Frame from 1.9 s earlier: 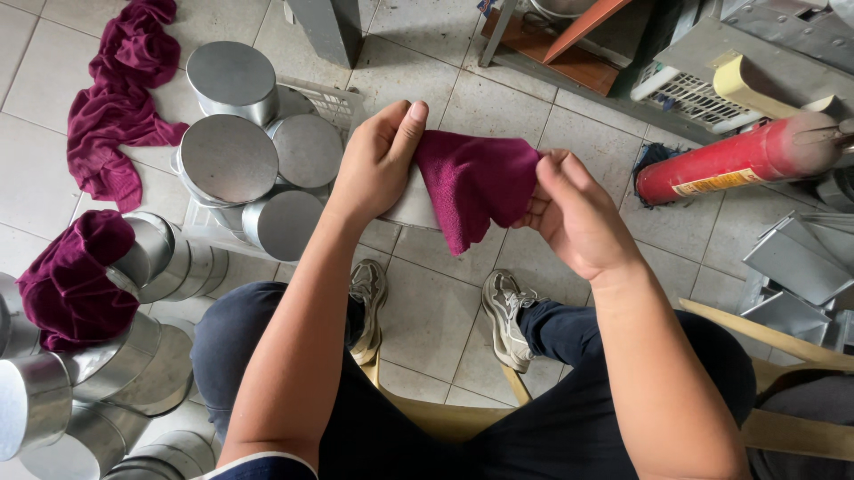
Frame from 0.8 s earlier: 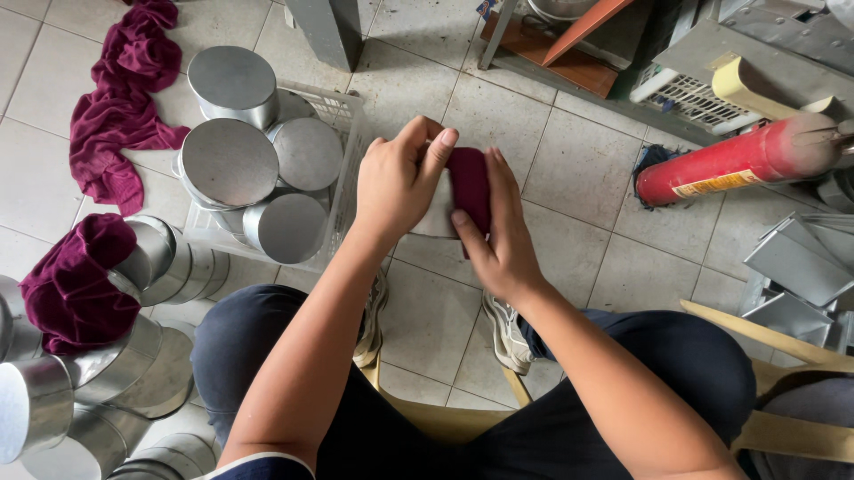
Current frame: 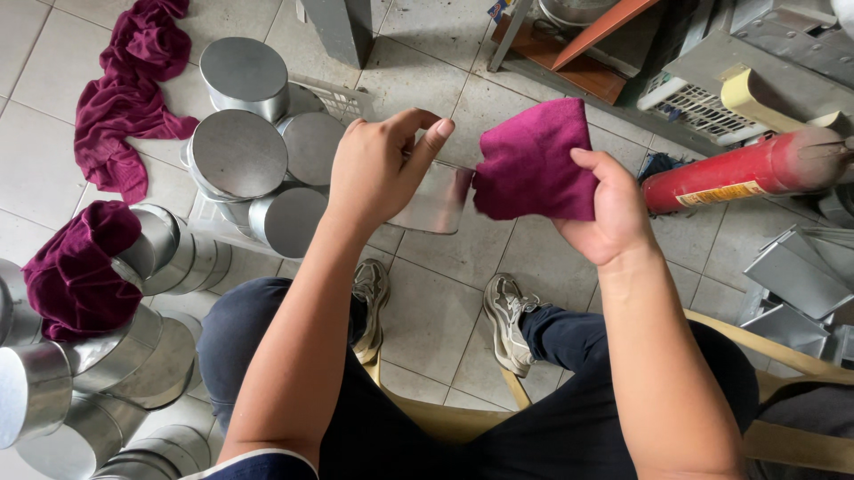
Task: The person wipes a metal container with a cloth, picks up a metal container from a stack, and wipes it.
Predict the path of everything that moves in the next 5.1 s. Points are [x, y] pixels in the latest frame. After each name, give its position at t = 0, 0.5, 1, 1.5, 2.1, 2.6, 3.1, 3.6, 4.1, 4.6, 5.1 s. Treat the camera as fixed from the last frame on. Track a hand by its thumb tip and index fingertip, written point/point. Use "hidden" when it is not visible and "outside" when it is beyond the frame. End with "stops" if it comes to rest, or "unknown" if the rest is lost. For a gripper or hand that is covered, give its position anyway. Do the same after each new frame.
round metal container: [427, 197] [423, 158] [428, 171] [445, 117] [461, 144] [465, 144] [493, 164] [460, 186] [457, 200] [440, 223] [502, 150]
magenta cloth: [536, 163] [551, 151] [467, 172] [471, 177] [517, 146] [533, 139] [492, 178] [557, 149] [567, 138] [535, 217] [473, 214]
left hand: [448, 129]/[440, 135] [402, 78]/[414, 111] [409, 96]/[400, 159] [372, 91]/[408, 123] [394, 114]/[433, 146] [381, 110]/[432, 128] [439, 131]/[449, 185] [400, 103]/[410, 159] [406, 102]/[409, 170] [396, 88]/[415, 158] [485, 151]/[446, 95]
right hand: [569, 151]/[555, 145] [569, 142]/[568, 132] [480, 212]/[485, 161] [452, 234]/[455, 182] [493, 202]/[512, 144] [516, 195]/[547, 128] [477, 225]/[464, 166] [593, 117]/[557, 114] [589, 119]/[567, 119] [491, 253]/[494, 240] [464, 233]/[474, 224]

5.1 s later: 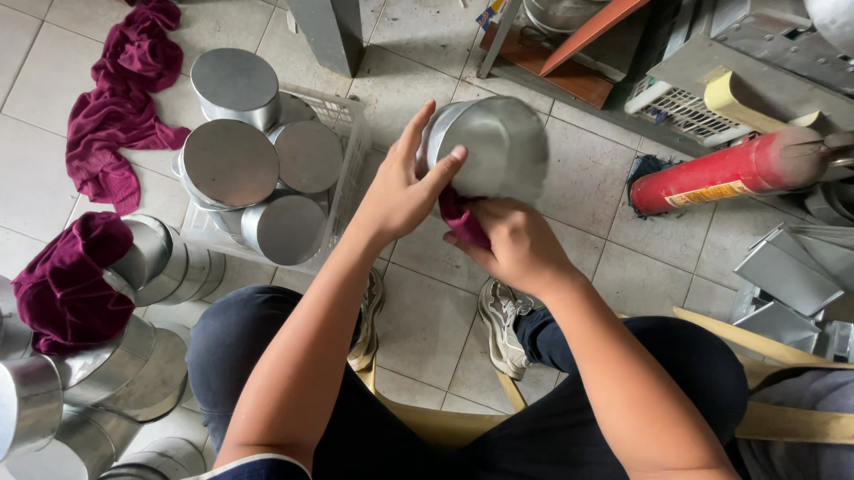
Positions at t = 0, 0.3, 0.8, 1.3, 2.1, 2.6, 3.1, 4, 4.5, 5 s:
round metal container: [488, 153] [463, 146] [506, 180] [508, 182] [497, 174] [490, 168] [486, 177] [460, 153] [458, 159] [491, 166]
magenta cloth: [462, 217] [507, 184] [478, 184] [499, 172] [468, 199] [461, 210] [462, 224] [484, 197] [509, 172] [475, 225]
left hand: [470, 155]/[432, 101] [465, 153]/[428, 100] [472, 156]/[472, 120] [478, 160]/[476, 129] [467, 147]/[464, 119] [463, 145]/[453, 113] [472, 158]/[458, 125] [453, 142]/[432, 98] [455, 145]/[436, 98] [486, 169]/[467, 115]
right hand: [454, 236]/[464, 227] [520, 153]/[503, 158] [447, 219]/[433, 201] [457, 217]/[453, 179] [458, 236]/[447, 216] [461, 233]/[454, 212] [468, 244]/[447, 242] [495, 186]/[483, 173] [526, 150]/[514, 142] [453, 234]/[452, 234]

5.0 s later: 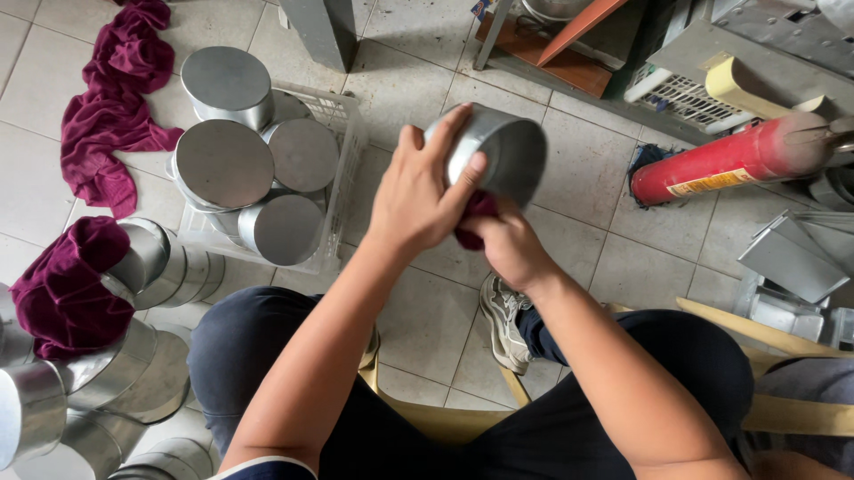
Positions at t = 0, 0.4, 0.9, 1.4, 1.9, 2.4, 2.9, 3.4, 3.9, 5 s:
round metal container: [491, 157] [461, 179] [470, 154] [522, 115] [478, 195] [449, 168] [459, 172] [459, 173] [458, 151] [434, 124]
magenta cloth: [475, 219] [483, 170] [512, 180] [580, 151] [573, 157] [463, 157] [505, 139] [495, 142] [495, 137] [452, 175]
left hand: [485, 160]/[466, 105] [461, 156]/[444, 119] [488, 182]/[465, 109] [498, 198]/[517, 160] [429, 129]/[455, 159] [420, 115]/[413, 164] [427, 122]/[410, 180] [443, 130]/[422, 182] [403, 121]/[425, 166] [357, 112]/[396, 148]
right hand: [454, 227]/[452, 228] [474, 216]/[461, 194] [532, 138]/[510, 143] [586, 111]/[566, 114] [552, 139]/[534, 143] [445, 209]/[439, 162] [490, 164]/[489, 130] [471, 179]/[476, 136] [468, 195]/[478, 141] [444, 237]/[433, 187]

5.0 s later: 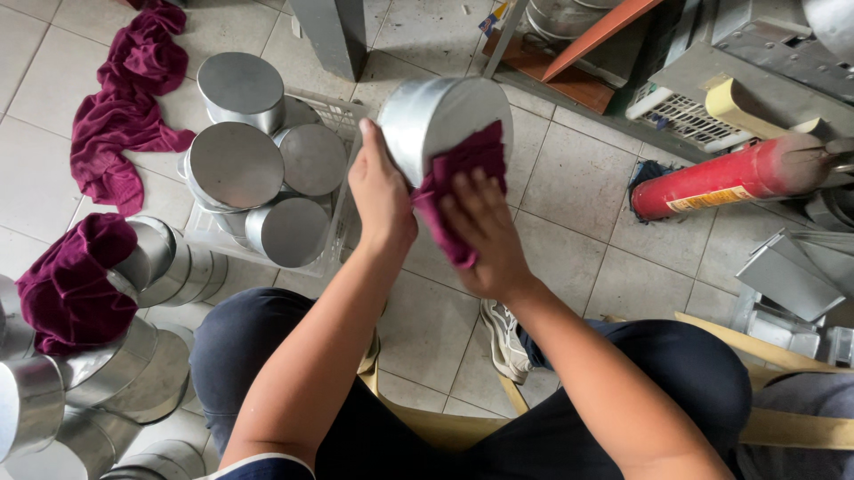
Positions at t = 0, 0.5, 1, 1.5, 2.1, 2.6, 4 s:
round metal container: [444, 133] [439, 133] [436, 132] [447, 128] [474, 181] [493, 181] [436, 164]
magenta cloth: [460, 183] [474, 179] [476, 180] [459, 206] [505, 155] [501, 242] [468, 177]
left hand: [370, 120]/[406, 155] [357, 113]/[397, 139] [356, 117]/[394, 141] [366, 115]/[406, 145] [443, 141]/[438, 196] [405, 138]/[419, 185] [401, 114]/[393, 182]
right hand: [452, 243]/[442, 194] [454, 238]/[457, 185] [455, 235]/[460, 185] [452, 262]/[442, 215] [507, 196]/[489, 154] [527, 156]/[500, 156] [459, 230]/[453, 177]

